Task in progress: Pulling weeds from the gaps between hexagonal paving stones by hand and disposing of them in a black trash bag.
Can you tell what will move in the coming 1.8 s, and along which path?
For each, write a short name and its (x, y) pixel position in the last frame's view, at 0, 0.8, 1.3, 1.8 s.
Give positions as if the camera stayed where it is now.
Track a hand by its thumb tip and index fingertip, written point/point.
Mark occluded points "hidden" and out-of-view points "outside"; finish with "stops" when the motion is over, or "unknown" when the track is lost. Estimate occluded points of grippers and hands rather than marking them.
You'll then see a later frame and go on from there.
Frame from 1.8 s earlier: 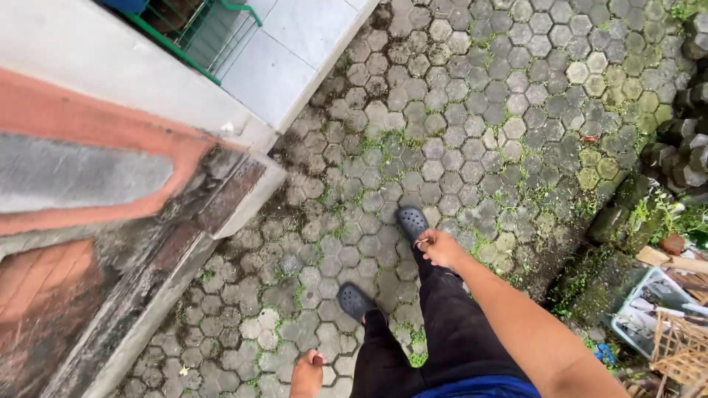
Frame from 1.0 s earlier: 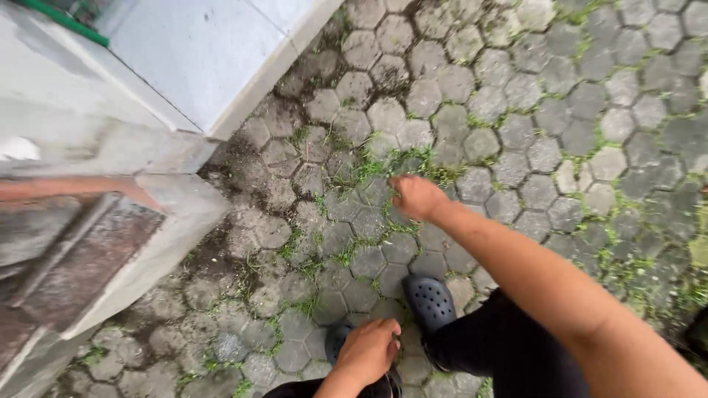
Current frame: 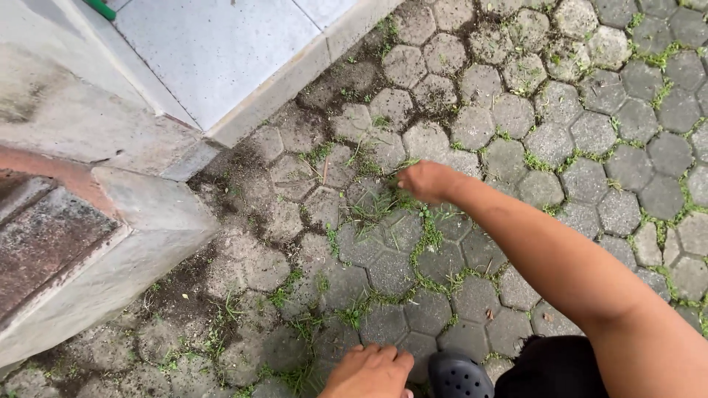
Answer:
bunch of green weeds: (398, 188) (397, 189) (423, 176) (423, 176)
right hand: (395, 185)/(401, 189) (405, 204)/(409, 209) (432, 206)/(451, 168) (437, 189)/(448, 201)

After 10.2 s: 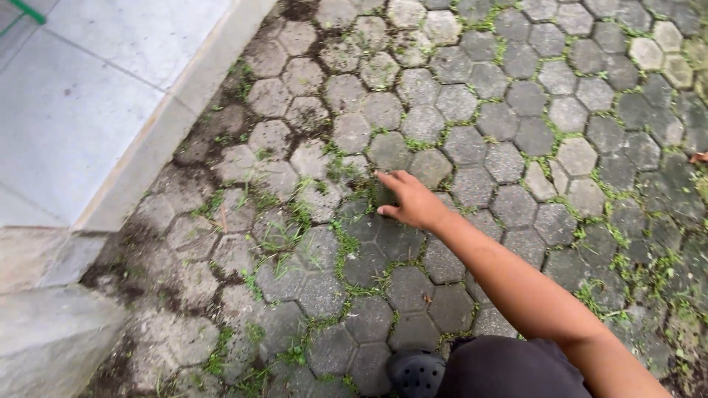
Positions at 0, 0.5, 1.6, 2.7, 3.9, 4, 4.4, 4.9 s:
right hand: (381, 208)/(378, 174) (386, 179)/(381, 177) (374, 215)/(377, 194) (370, 164)/(365, 150) (336, 225)/(339, 230) (340, 219)/(334, 225) (347, 196)/(335, 181) (345, 250)/(349, 244)

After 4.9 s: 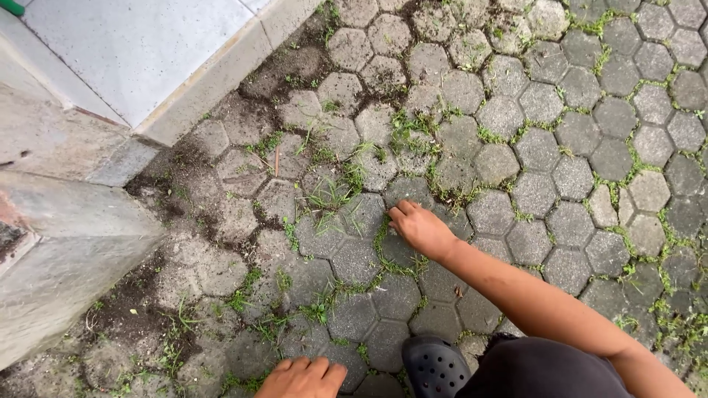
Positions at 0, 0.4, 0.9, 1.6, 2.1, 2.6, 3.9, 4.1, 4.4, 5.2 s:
small leafy weed tuft: (388, 221) (389, 223) (417, 196) (422, 166) hidden hidden hidden hidden hidden hidden
right hand: (390, 226)/(394, 221) (409, 226)/(400, 224) (412, 200)/(420, 208) (424, 170)/(418, 180) (390, 227)/(393, 220) (405, 212)/(400, 217) (400, 224)/(407, 216) (400, 224)/(402, 221) (401, 219)/(404, 221) (383, 246)/(393, 218)

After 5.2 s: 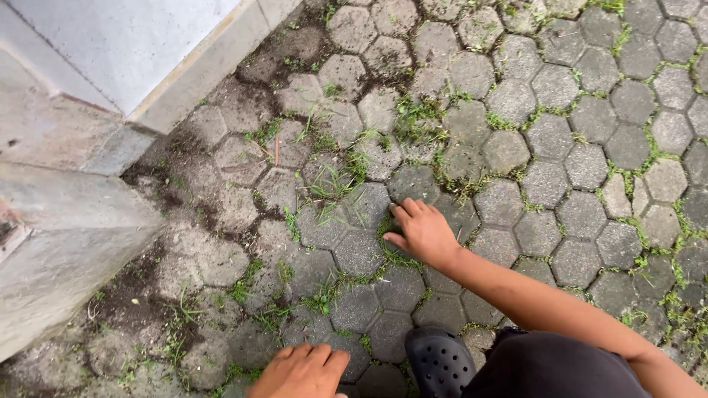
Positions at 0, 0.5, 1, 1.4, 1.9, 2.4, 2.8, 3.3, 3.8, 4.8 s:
right hand: (384, 236)/(395, 208) (383, 227)/(390, 229) (383, 234)/(377, 221) (393, 224)/(387, 228) (379, 234)/(376, 228) (389, 218)/(394, 218) (381, 229)/(390, 226) (413, 210)/(401, 212) (437, 172)/(433, 183) (396, 262)/(393, 247)

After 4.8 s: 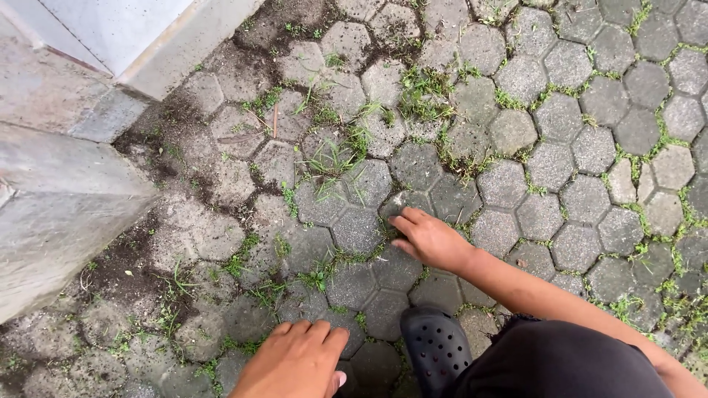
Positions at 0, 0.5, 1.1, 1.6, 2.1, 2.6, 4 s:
bunch of green weeds: (425, 95) (425, 95) (425, 95) (425, 95) (425, 95) (406, 89) (368, 128)
left hand: (339, 378)/(335, 350) (336, 376)/(337, 347) (336, 371)/(338, 349) (341, 382)/(338, 353) (338, 381)/(333, 352) (350, 363)/(329, 342) (348, 351)/(333, 332)
right hand: (394, 239)/(391, 224) (403, 240)/(399, 239) (384, 246)/(385, 219) (397, 233)/(392, 235) (423, 138)/(434, 126) (390, 119)/(395, 96) (380, 132)/(369, 134)

